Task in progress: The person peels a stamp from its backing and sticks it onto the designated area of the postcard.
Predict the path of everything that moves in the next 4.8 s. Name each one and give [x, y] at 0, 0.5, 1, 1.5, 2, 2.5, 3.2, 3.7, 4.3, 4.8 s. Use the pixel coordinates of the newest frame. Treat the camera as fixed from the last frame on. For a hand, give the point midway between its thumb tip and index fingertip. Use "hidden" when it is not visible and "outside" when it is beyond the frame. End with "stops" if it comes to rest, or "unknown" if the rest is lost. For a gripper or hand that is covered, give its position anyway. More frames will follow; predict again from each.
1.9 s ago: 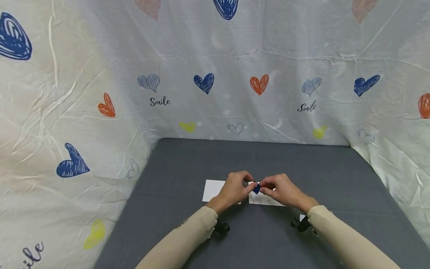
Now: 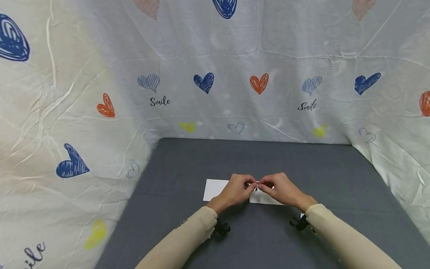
small white stamp backing paper: [258, 184] [260, 185] [264, 185] [274, 184] [293, 187] [305, 194] [303, 203] stops
right hand: [243, 185] [247, 185] [254, 183] [265, 183] [283, 184] [293, 193] [292, 206] [283, 193] [262, 188] [249, 188]

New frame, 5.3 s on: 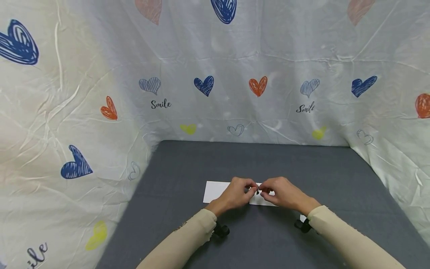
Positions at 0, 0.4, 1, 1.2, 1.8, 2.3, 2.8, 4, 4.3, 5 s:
blue postage stamp: [258, 190] [259, 190] [260, 188] [262, 186] [272, 181] [277, 184] [280, 186] stops
left hand: [243, 187] [243, 187] [243, 182] [244, 182] [253, 177] [259, 179] [262, 180] [262, 182] [262, 183] [262, 186]
right hand: [246, 191] [246, 190] [248, 187] [250, 184] [259, 180] [265, 181] [269, 182] stops

